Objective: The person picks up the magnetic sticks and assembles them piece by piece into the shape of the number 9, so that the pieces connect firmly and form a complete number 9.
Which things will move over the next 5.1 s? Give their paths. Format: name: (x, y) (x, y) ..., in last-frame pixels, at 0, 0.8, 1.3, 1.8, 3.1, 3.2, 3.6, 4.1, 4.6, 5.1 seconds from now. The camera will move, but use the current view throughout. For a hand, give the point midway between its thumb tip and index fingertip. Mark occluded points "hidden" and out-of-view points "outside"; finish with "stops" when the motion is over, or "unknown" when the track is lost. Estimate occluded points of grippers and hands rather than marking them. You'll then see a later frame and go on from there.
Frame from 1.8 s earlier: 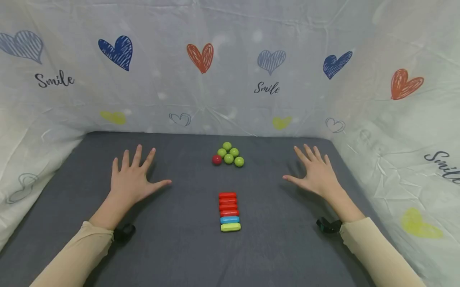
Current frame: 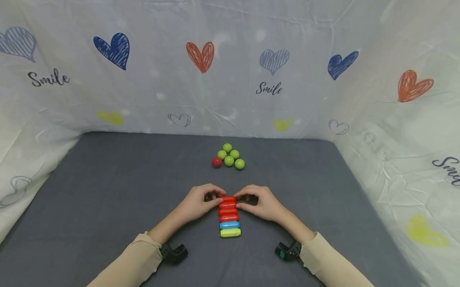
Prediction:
red magnetic stick: (228, 199) (227, 199) (227, 200) (227, 189) (227, 183) stops
green magnetic ball: (240, 164) (240, 164) (240, 164) (240, 164) (240, 165) (240, 165) (240, 166) (243, 173) (242, 182) (242, 181)
left hand: (223, 198) (224, 202) (224, 201) (225, 189) (225, 182) stops
right hand: (234, 202) (232, 202) (232, 202) (232, 190) (237, 165) (237, 166) (237, 165) (239, 175) (238, 183) (238, 183)

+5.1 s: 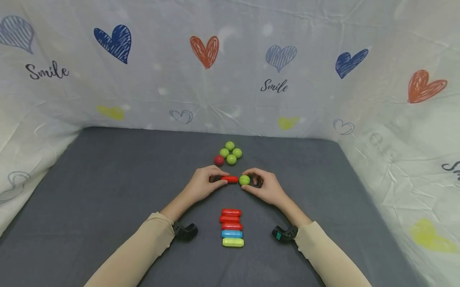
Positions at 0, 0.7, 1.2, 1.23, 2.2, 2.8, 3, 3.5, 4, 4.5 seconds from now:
red magnetic ball: (219, 160) (219, 160) (219, 160) (219, 160) (219, 160) (218, 169) (215, 172) (217, 178) stops
left hand: (227, 179) (228, 180) (215, 164) (214, 163) (218, 160) (217, 169) (215, 173) (216, 178) (216, 178) (210, 170)

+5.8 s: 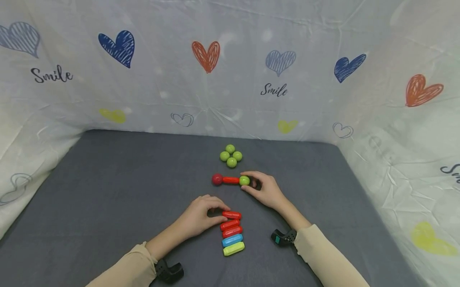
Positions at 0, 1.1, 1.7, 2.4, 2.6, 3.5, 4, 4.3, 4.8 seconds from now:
red magnetic stick: (231, 215) (206, 187) (209, 187) (216, 191) stops
left hand: (228, 217) (202, 191) (206, 192) (216, 198) (216, 198) (217, 178) (222, 184) stops

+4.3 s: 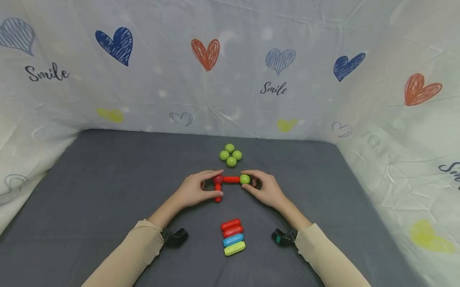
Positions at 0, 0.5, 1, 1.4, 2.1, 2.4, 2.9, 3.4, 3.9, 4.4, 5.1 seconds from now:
green magnetic ball: (231, 162) (231, 162) (231, 162) (231, 162) (231, 162) (231, 162) (237, 167) (225, 205) (221, 207) stops
right hand: (240, 180) (241, 179) (240, 168) (233, 162) (229, 162) (229, 162) (235, 168) (225, 206) (220, 209) stops

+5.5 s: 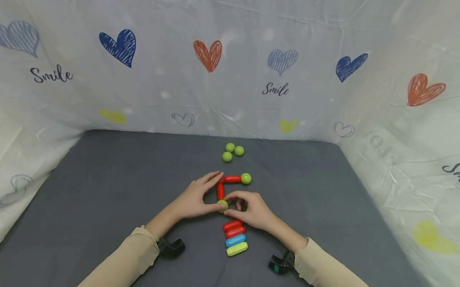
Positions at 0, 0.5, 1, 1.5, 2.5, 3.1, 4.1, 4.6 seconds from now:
red magnetic stick: (233, 226) (233, 226) (232, 224) (235, 216) (236, 208) stops
right hand: (223, 208) (233, 219) (234, 223) (235, 216) (236, 208) (236, 208) (245, 180) (244, 152)

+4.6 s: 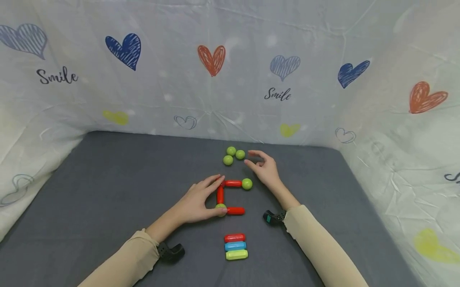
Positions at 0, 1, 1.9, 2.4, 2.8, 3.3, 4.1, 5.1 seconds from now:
green magnetic ball: (240, 155) (242, 154) (256, 182) (253, 199) (252, 206) (251, 210) (260, 220) (258, 222)
right hand: (245, 156) (239, 153) (255, 182) (251, 200) (250, 207) (249, 212) (256, 221) (244, 225)

